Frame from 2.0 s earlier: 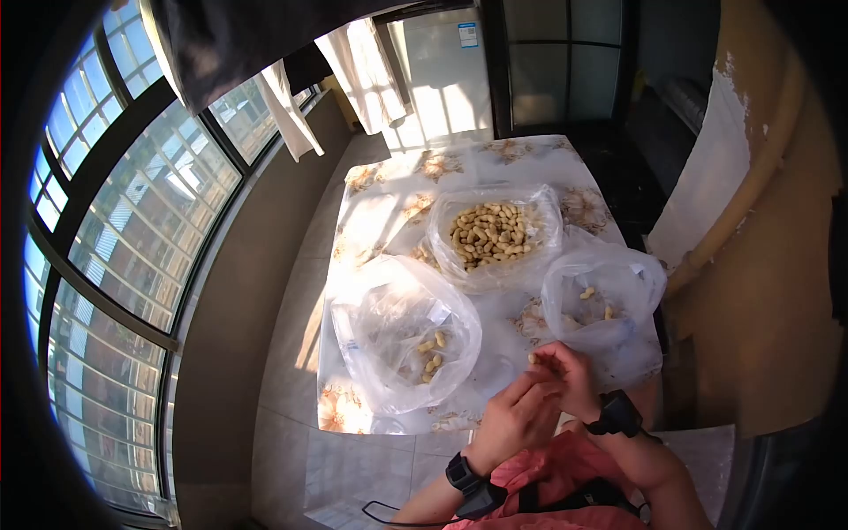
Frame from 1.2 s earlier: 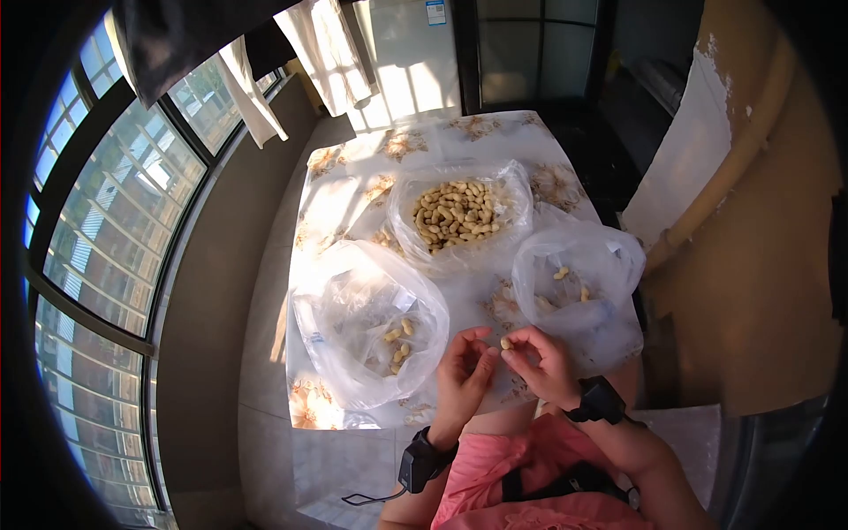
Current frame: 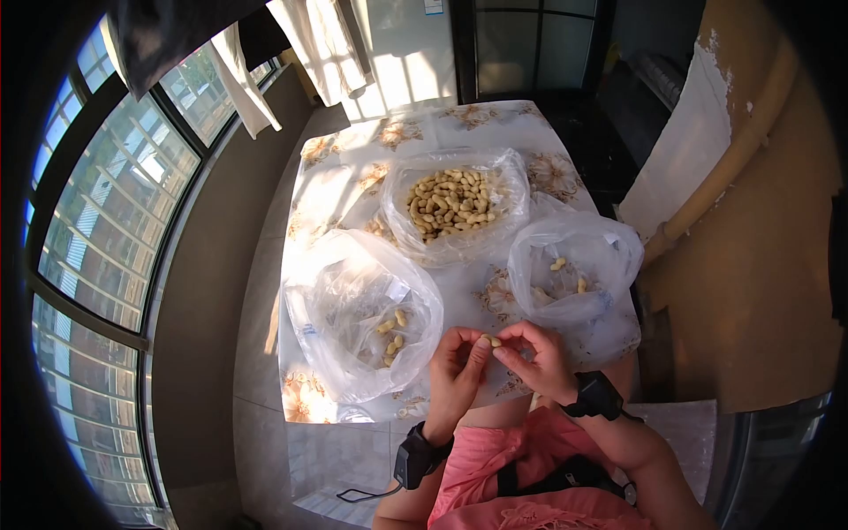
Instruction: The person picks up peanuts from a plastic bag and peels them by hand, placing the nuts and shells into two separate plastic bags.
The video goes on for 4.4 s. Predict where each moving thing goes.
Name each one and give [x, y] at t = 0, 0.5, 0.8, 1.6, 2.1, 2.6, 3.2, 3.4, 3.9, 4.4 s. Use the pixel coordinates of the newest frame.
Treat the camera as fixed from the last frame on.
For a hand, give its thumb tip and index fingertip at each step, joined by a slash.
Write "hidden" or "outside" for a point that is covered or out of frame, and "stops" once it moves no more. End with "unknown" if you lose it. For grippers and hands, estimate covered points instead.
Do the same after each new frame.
peanut in shell: [494, 342] [497, 342] [496, 341] [579, 282] hidden hidden hidden hidden hidden hidden
right hand: [497, 349]/[501, 339] [498, 348]/[502, 340] [498, 348]/[502, 340] [585, 293]/[588, 277] [502, 269]/[499, 233] [466, 293]/[470, 279] [455, 250]/[447, 211] [463, 243]/[443, 210] [448, 233]/[439, 217] [444, 227]/[441, 213]

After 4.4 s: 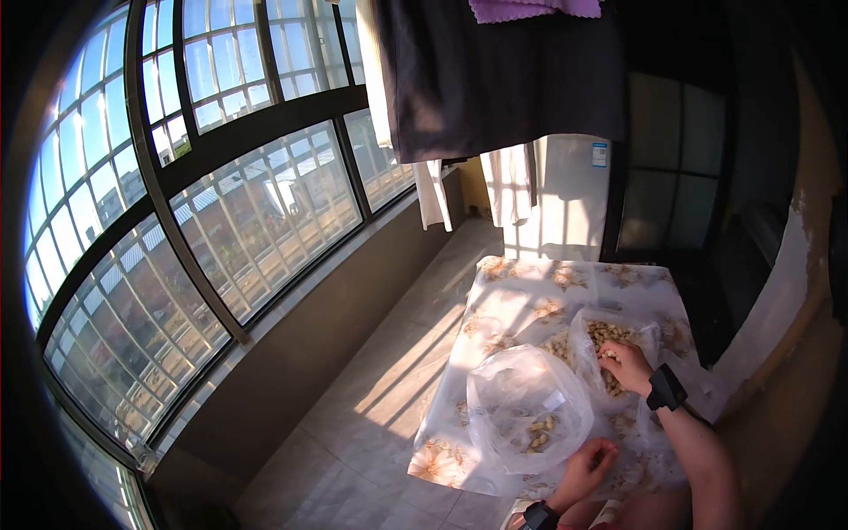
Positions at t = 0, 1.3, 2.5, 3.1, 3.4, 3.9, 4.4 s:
handful of peanuts: [611, 355] [615, 464] [610, 470] [614, 469] [617, 469] hidden hidden
peanut in shell: hidden hidden [619, 449] [629, 453] [632, 450] [588, 427] hidden
left hand: [614, 451]/[613, 447] [611, 451]/[632, 449] [604, 441]/[622, 450] [608, 443]/[625, 453] [612, 443]/[626, 451] [600, 459]/[598, 450] [599, 455]/[596, 450]
right hand: [603, 362]/[603, 352] [607, 472]/[614, 457] [625, 455]/[628, 440] [626, 457]/[630, 448] [630, 453]/[632, 444] [589, 433]/[597, 420] [605, 451]/[604, 445]

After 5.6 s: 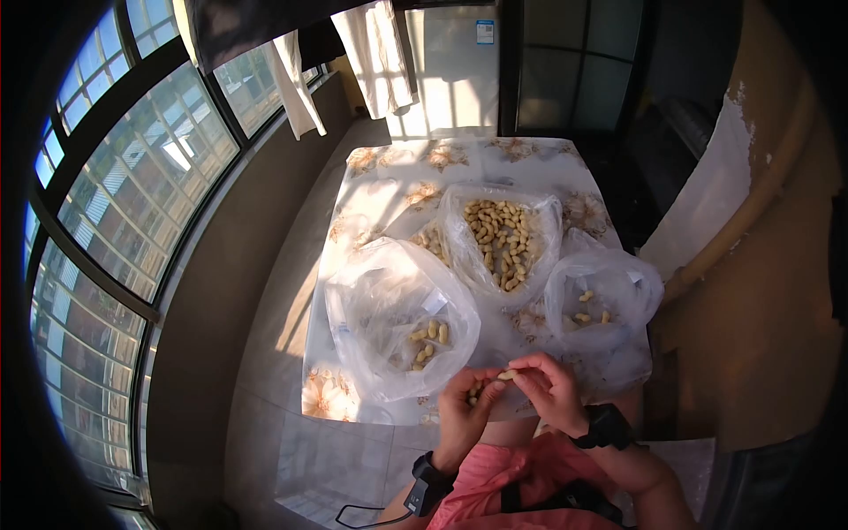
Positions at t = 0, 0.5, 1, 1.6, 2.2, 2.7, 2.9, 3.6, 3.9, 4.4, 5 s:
peanut in shell: [506, 375] [509, 374] [508, 368] [507, 371] [505, 368] [505, 369] [505, 370] [488, 351] hidden hidden hidden
right hand: [518, 375]/[514, 366] [519, 375]/[515, 364] [516, 373]/[511, 360] [513, 371]/[513, 370] [513, 371]/[509, 359] [512, 372]/[513, 366] [511, 372]/[513, 368] [497, 359]/[499, 342] [444, 360]/[441, 330] [458, 372]/[455, 349] [509, 374]/[505, 362]

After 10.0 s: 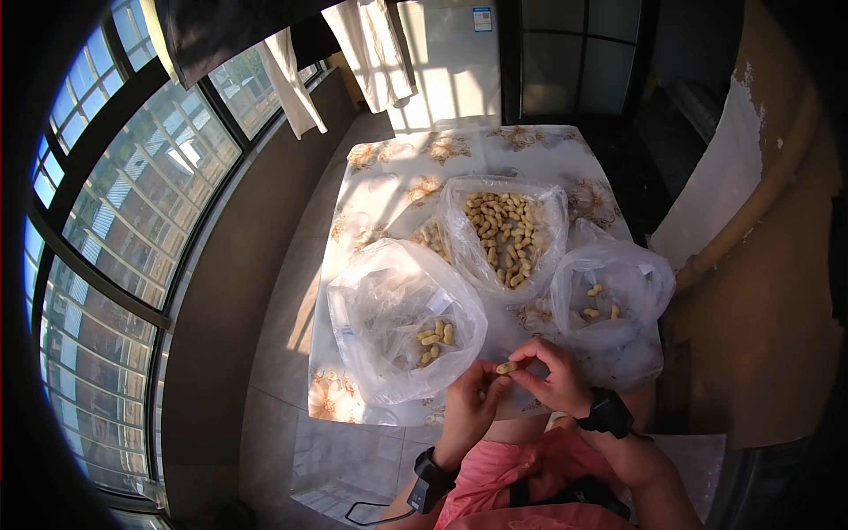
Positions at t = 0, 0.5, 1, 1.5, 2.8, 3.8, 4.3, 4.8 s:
peanut in shell: [506, 368] [506, 368] [518, 370] [610, 311] hidden hidden hidden hidden
right hand: [513, 373]/[516, 361] [514, 374]/[516, 360] [523, 376]/[530, 361] [611, 322]/[619, 310] [498, 397]/[493, 381] [510, 377]/[518, 368] [514, 373]/[516, 368] [515, 371]/[510, 362]

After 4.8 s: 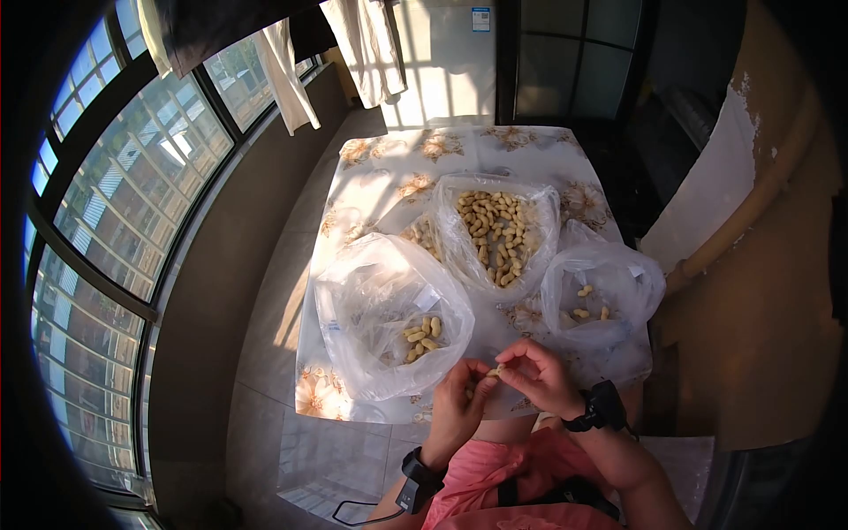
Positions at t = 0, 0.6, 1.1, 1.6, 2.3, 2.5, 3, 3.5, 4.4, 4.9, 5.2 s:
handful of peanuts: [469, 391] [474, 387] [475, 385] [479, 387] [479, 379] [477, 378] [478, 378] [479, 378] [477, 376] [485, 370] [487, 372]
peanut in shell: [494, 372] [538, 348] hidden hidden hidden hidden hidden hidden hidden hidden hidden
peanut in shell: hidden hidden hidden hidden [491, 376] [495, 370] [501, 370] stops
right hand: [505, 370]/[500, 361] [546, 356]/[548, 341] [537, 367]/[540, 352] [486, 399]/[480, 377] [496, 382]/[502, 372] [501, 378]/[501, 367] [508, 377]/[505, 363] stops

